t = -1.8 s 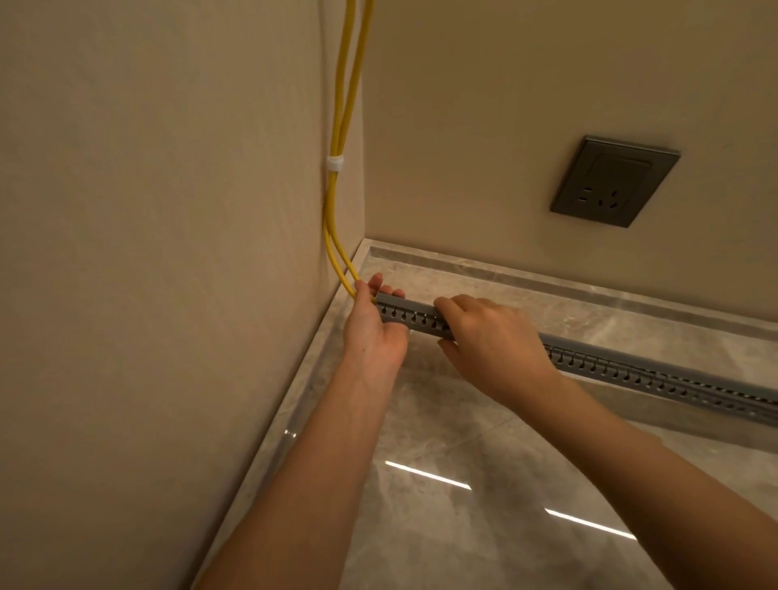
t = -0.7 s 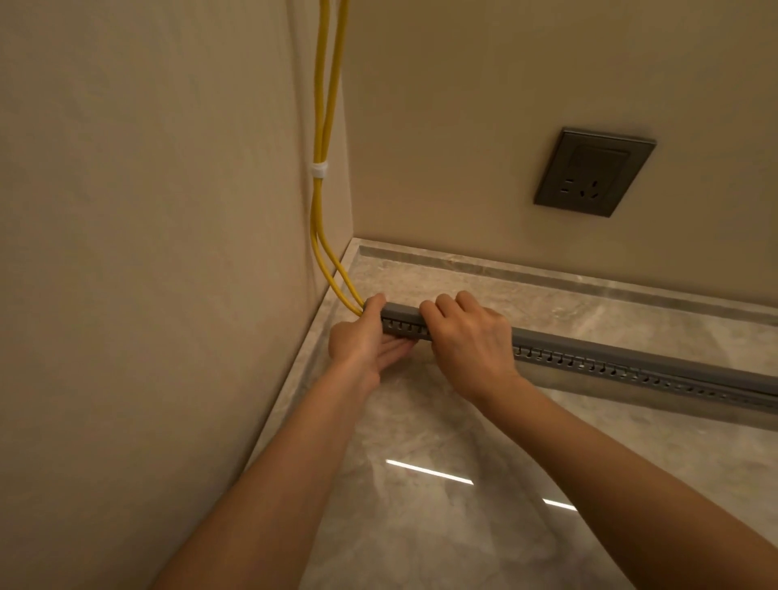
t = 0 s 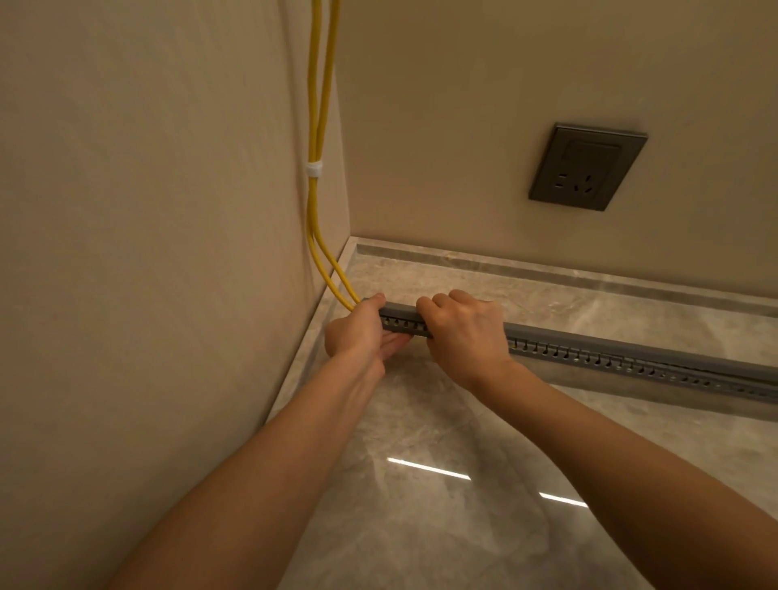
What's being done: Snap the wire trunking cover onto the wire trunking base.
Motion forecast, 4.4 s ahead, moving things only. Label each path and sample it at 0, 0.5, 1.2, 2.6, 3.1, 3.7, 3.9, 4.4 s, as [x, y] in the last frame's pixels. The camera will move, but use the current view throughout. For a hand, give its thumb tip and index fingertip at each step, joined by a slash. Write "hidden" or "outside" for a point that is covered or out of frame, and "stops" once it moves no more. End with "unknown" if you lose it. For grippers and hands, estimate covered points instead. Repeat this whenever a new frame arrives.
gray trunking cover strip: [577, 341] [578, 343] [569, 335] [575, 333] [534, 330] [622, 348] [627, 352] [657, 357]
gray slotted trunking base: [577, 358] [578, 361] [580, 356] [613, 359] [533, 343] [645, 368] [651, 372] [679, 381]
left hand: [388, 299]/[388, 310] [386, 299]/[386, 307] [380, 287]/[399, 299] [372, 283]/[394, 311] [375, 284]/[382, 297] [384, 288]/[382, 302] stops
right hand: [445, 337]/[438, 327] [439, 331]/[434, 326] [379, 263]/[404, 286] [384, 283]/[394, 307] [434, 283]/[466, 333] [466, 292]/[474, 314] [456, 295]/[476, 324] [498, 333]/[502, 311]

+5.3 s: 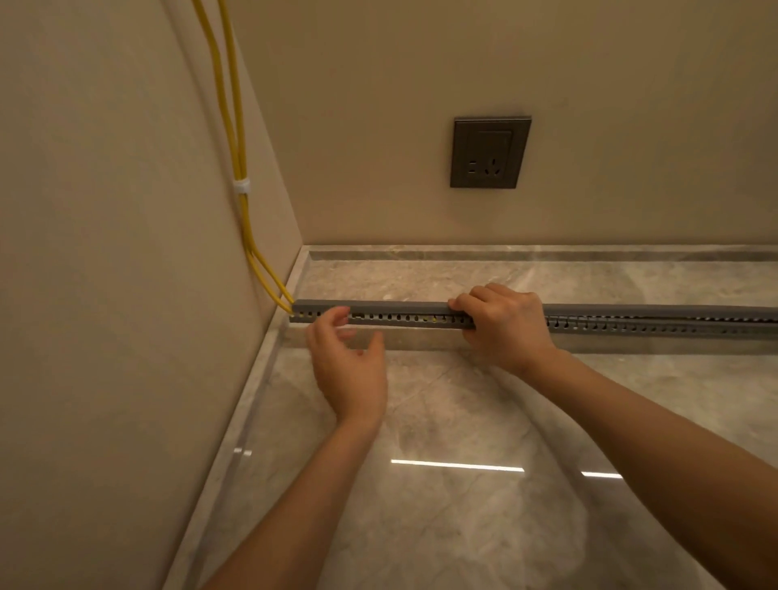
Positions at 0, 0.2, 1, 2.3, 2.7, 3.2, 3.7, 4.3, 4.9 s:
gray trunking cover strip: [559, 309] [563, 310] [588, 313] [600, 303] [590, 283] [518, 289] [522, 296] [631, 298] [636, 297]
gray slotted trunking base: [559, 326] [563, 327] [592, 330] [602, 318] [589, 296] [518, 301] [522, 308] [633, 311] [642, 310]
left hand: [378, 329]/[349, 306] [404, 335]/[427, 292] [400, 328]/[419, 313] [432, 320]/[450, 312] [422, 296]/[440, 293] [416, 300]/[433, 295] [417, 312]/[434, 302] [518, 310]/[513, 300] [499, 320]/[499, 312]
right hand: [475, 324]/[461, 311] [476, 320]/[462, 311] [501, 325]/[482, 307] [518, 310]/[510, 305] [506, 289]/[502, 284] [534, 303]/[532, 288] [540, 310]/[539, 298] [535, 309]/[548, 301] [531, 316]/[540, 295]

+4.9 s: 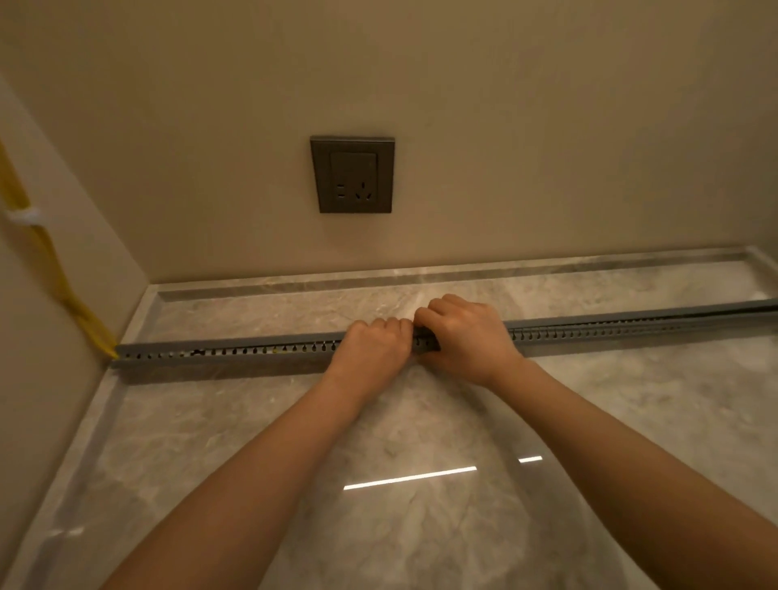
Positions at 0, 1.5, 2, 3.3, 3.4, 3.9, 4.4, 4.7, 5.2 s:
gray trunking cover strip: [513, 324] [560, 327] [496, 330] [510, 330] [508, 330] [546, 323] [534, 324] [533, 324] [574, 323]
gray slotted trunking base: [519, 337] [565, 338] [498, 343] [514, 342] [513, 341] [549, 335] [536, 335] [535, 336] [576, 333]
left hand: [388, 356]/[386, 349] [447, 327]/[451, 318] [439, 335]/[445, 326] [478, 359]/[486, 354] [475, 359]/[483, 352] [488, 337]/[480, 325] [475, 359]/[480, 342] [491, 344]/[488, 337] [553, 343]/[552, 336]
right hand: [418, 350]/[425, 328] [473, 345]/[476, 331] [526, 343]/[518, 325] [528, 337]/[522, 325] [531, 340]/[522, 326] [599, 335]/[588, 319] [599, 337]/[593, 321] [597, 336]/[591, 323] [588, 336]/[595, 320]

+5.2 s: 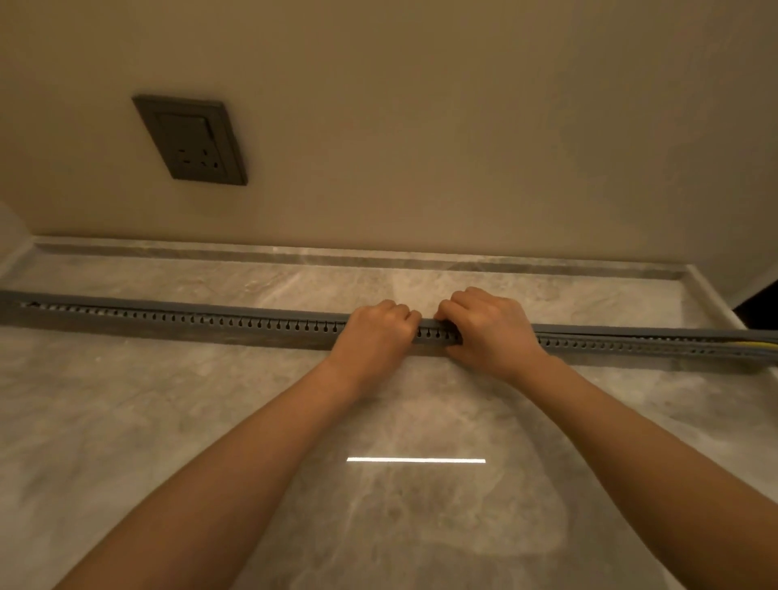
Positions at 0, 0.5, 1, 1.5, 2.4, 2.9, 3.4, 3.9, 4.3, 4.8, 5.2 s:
gray trunking cover strip: [428, 324] [429, 323] [440, 320] [447, 328] [456, 330] [453, 325] [448, 327] [438, 321] stops
gray slotted trunking base: [428, 335] [429, 334] [444, 336] [452, 341] [456, 343] [453, 338] [448, 340] [439, 334] stops
left hand: [400, 341]/[400, 334] [417, 328]/[412, 312] [430, 328]/[426, 320] [436, 329]/[429, 320] [445, 338]/[428, 320] [446, 335]/[427, 318] [449, 335]/[427, 318] [477, 350]/[461, 351] [481, 335]/[486, 335] [482, 330]/[487, 330] [484, 322]/[493, 340]
right hand: [445, 340]/[449, 323] [462, 348]/[463, 331] [462, 343]/[463, 335] [469, 336]/[453, 322] [533, 339]/[520, 329] [529, 343]/[527, 331] [489, 352]/[495, 331] [489, 337]/[493, 317] [493, 345]/[494, 329] [497, 338]/[490, 317] [506, 347]/[502, 319]

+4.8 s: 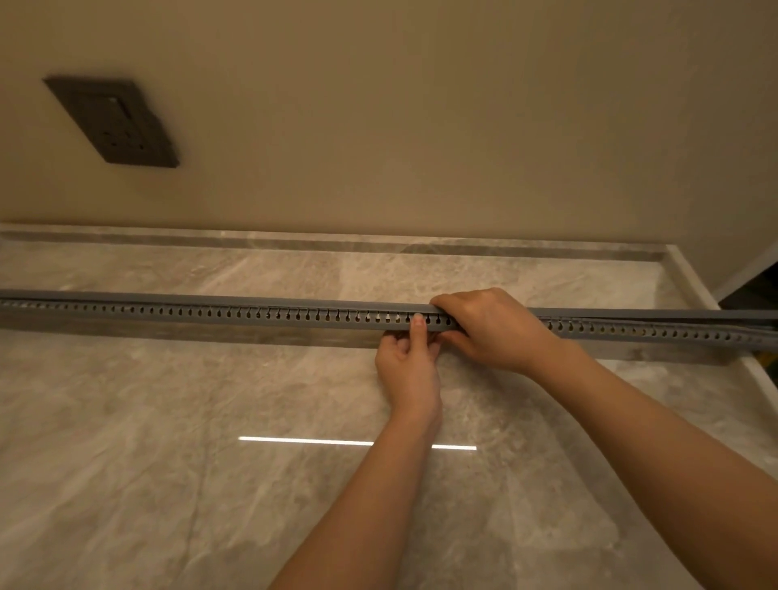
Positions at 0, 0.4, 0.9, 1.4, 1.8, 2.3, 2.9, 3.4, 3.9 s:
gray trunking cover strip: [377, 307] [379, 306] [382, 308] [387, 309] [401, 312] [416, 317] [400, 310] [409, 307] [430, 315]
gray slotted trunking base: [377, 320] [379, 320] [381, 323] [387, 324] [402, 328] [416, 332] [398, 324] [408, 322] [431, 329]
left hand: [418, 316]/[423, 316] [420, 307]/[433, 326] [413, 297]/[424, 327] [412, 301]/[420, 328] [440, 298]/[452, 337] [505, 310]/[520, 345] [502, 309]/[506, 340] [494, 307]/[490, 334] [488, 310]/[510, 340]
right hand: [432, 324]/[429, 302] [444, 334]/[440, 304] [473, 328]/[456, 307] [526, 343]/[524, 326] [524, 335]/[523, 319] [532, 331]/[531, 321] [585, 352]/[583, 320] [618, 329]/[624, 338] [614, 335]/[622, 336]

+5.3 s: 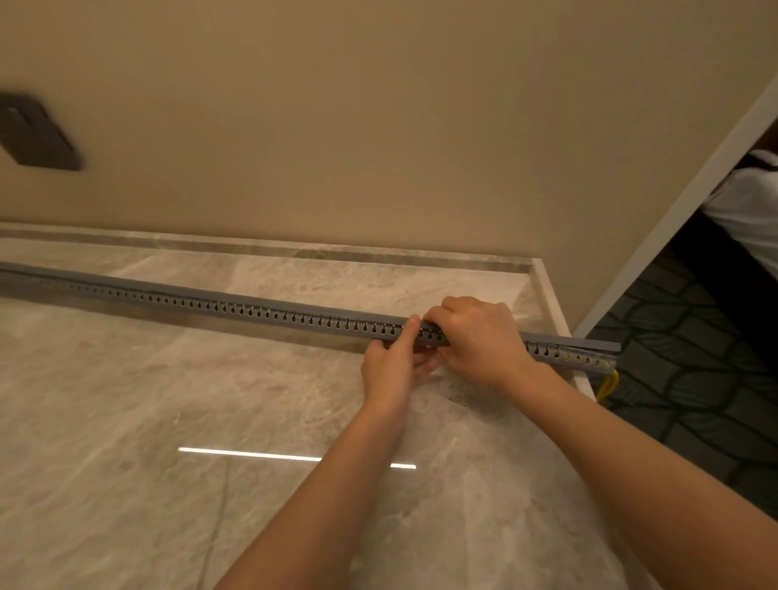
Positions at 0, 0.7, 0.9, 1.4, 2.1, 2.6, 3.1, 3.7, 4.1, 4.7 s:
gray trunking cover strip: [286, 305] [300, 309] [303, 309] [306, 312] [327, 319] [356, 321] [358, 327] [365, 321] [371, 323] [365, 328]
gray slotted trunking base: [286, 319] [299, 323] [302, 324] [305, 326] [326, 332] [354, 334] [356, 340] [363, 334] [369, 334] [363, 340]
left hand: [416, 320]/[415, 334] [416, 317]/[416, 342] [415, 317]/[415, 343] [413, 318]/[414, 346] [479, 330]/[488, 363] [474, 332]/[481, 360] [476, 331]/[488, 366] [504, 352]/[506, 328] [487, 340]/[495, 343] [492, 347]/[492, 352]
right hand: [436, 334]/[425, 316] [463, 340]/[450, 323] [493, 349]/[483, 330] [505, 363]/[506, 340] [507, 368]/[505, 348] [586, 390]/[574, 355] [605, 364]/[594, 362] [597, 361]/[594, 359] [602, 369]/[589, 362] [587, 349]/[586, 351]

